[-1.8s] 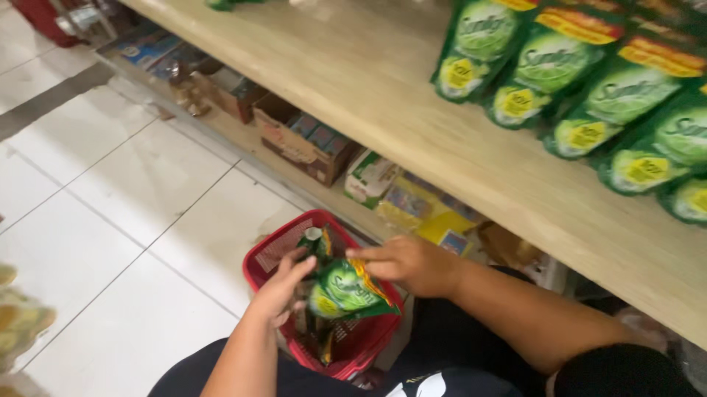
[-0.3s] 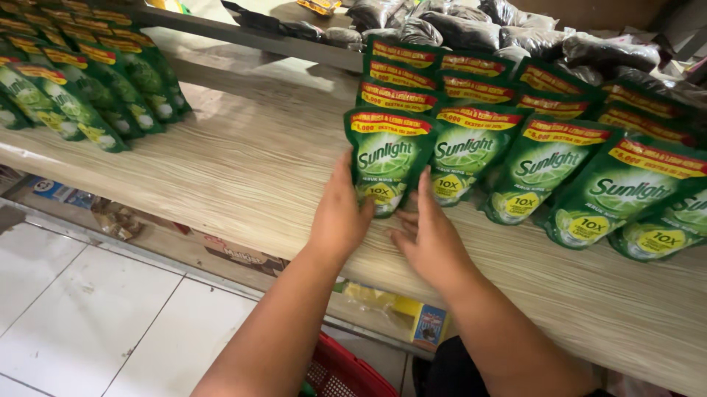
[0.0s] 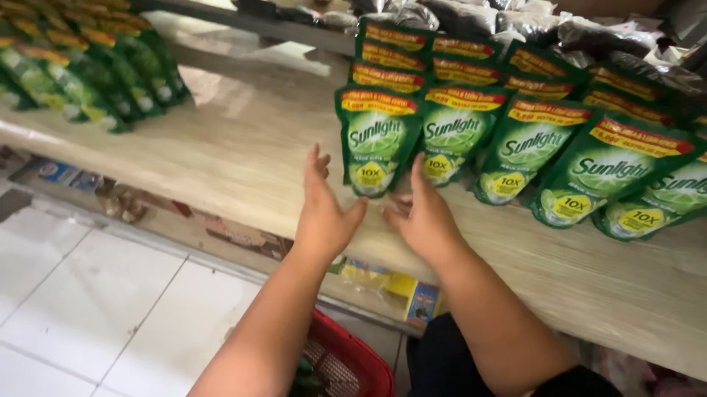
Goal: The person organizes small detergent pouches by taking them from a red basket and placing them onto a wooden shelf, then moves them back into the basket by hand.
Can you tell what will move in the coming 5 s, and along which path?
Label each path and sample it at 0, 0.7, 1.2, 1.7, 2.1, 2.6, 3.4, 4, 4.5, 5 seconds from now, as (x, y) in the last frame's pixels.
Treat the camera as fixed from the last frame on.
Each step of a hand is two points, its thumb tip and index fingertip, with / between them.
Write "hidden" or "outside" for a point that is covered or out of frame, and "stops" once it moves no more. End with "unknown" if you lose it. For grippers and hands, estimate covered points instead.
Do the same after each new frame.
green Sunlight detergent pouch: hidden outside outside (277, 381) (427, 267) (571, 137) (552, 123) (387, 141) stops
left hand: (363, 201)/(312, 147) outside (196, 372)/(188, 355) (312, 396)/(282, 354) (378, 297)/(371, 282) (466, 182)/(465, 164) (477, 223)/(467, 153) (241, 396)/(206, 385) (239, 366)/(217, 358) (296, 356)/(244, 335)
right hand: (381, 212)/(423, 151) outside/(317, 395) (342, 395)/(345, 388) (283, 378)/(275, 364) (468, 259)/(471, 189) (505, 245)/(572, 174) (477, 264)/(517, 185) (365, 342)/(350, 295) outside (355, 391)/(341, 384)

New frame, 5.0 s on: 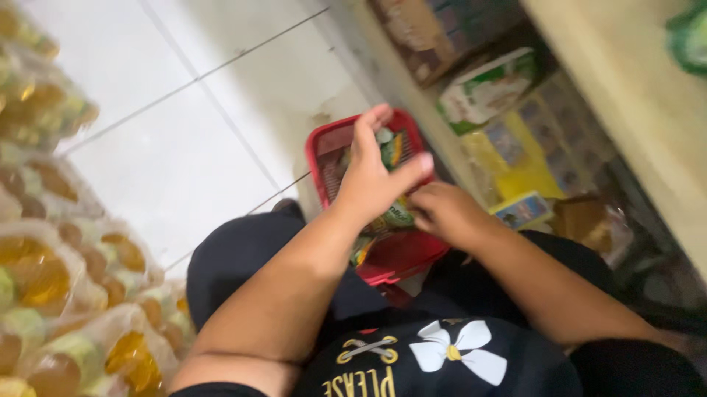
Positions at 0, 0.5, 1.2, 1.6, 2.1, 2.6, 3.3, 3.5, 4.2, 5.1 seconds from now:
green Sunlight detergent pouch: (394, 215) (513, 197) outside outside stops
green Sunlight detergent pouch: hidden hidden hidden hidden (374, 238) (376, 240) outside outside outside outside
left hand: (423, 163)/(382, 106) (517, 227)/(515, 168) outside outside (383, 122)/(360, 89) (353, 123)/(329, 98) outside outside outside (349, 128)/(334, 102)
right hand: (416, 220)/(411, 208) (638, 235)/(660, 214) outside outside (433, 219)/(425, 191) (383, 243)/(384, 242) outside outside outside (387, 209)/(389, 203)

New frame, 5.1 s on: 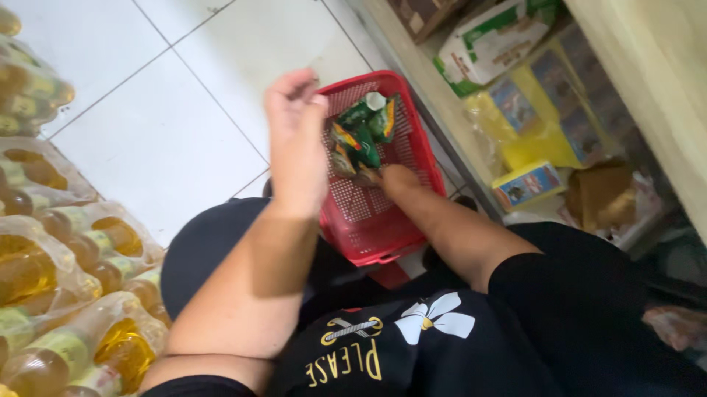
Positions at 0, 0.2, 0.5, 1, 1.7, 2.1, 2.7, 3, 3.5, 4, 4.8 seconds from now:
green Sunlight detergent pouch: (370, 175) (388, 173) (434, 174) outside outside outside stops
green Sunlight detergent pouch: hidden hidden hidden hidden hidden hidden (323, 156) (369, 167) outside outside outside
left hand: (318, 101)/(304, 73) (364, 102)/(354, 75) (447, 208)/(454, 126) outside outside (646, 212)/outside (373, 84)/(365, 49) (403, 93)/(402, 61) outside/(676, 337) (693, 256)/outside (666, 131)/outside
right hand: (377, 181)/(380, 176) (406, 177)/(405, 174) (525, 199)/(518, 186) outside outside outside (329, 180)/(326, 161) (373, 177)/(372, 172) outside outside (608, 247)/(695, 188)

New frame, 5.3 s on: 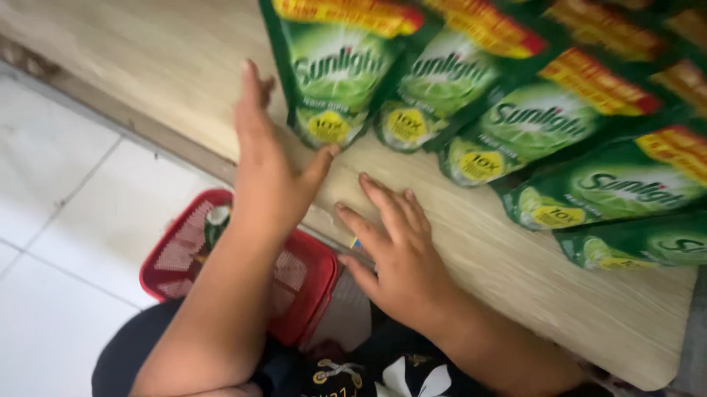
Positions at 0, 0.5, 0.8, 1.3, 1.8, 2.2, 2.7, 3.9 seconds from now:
green Sunlight detergent pouch: hidden hidden hidden (282, 265) (496, 222) (498, 107) (509, 100) hidden
left hand: (332, 150)/(240, 68) (194, 175)/(121, 139) (162, 188)/(89, 152) (243, 217)/(190, 161) (479, 277)/(417, 124) (492, 190)/(482, 123) (474, 176)/(463, 140) (129, 260)/(80, 250)
right hand: (343, 258)/(341, 207) (286, 236)/(275, 217) (260, 220)/(254, 205) (302, 268)/(301, 263) (554, 248)/(561, 233) (603, 186)/(629, 143) (460, 240)/(487, 171) (304, 273)/(292, 256)

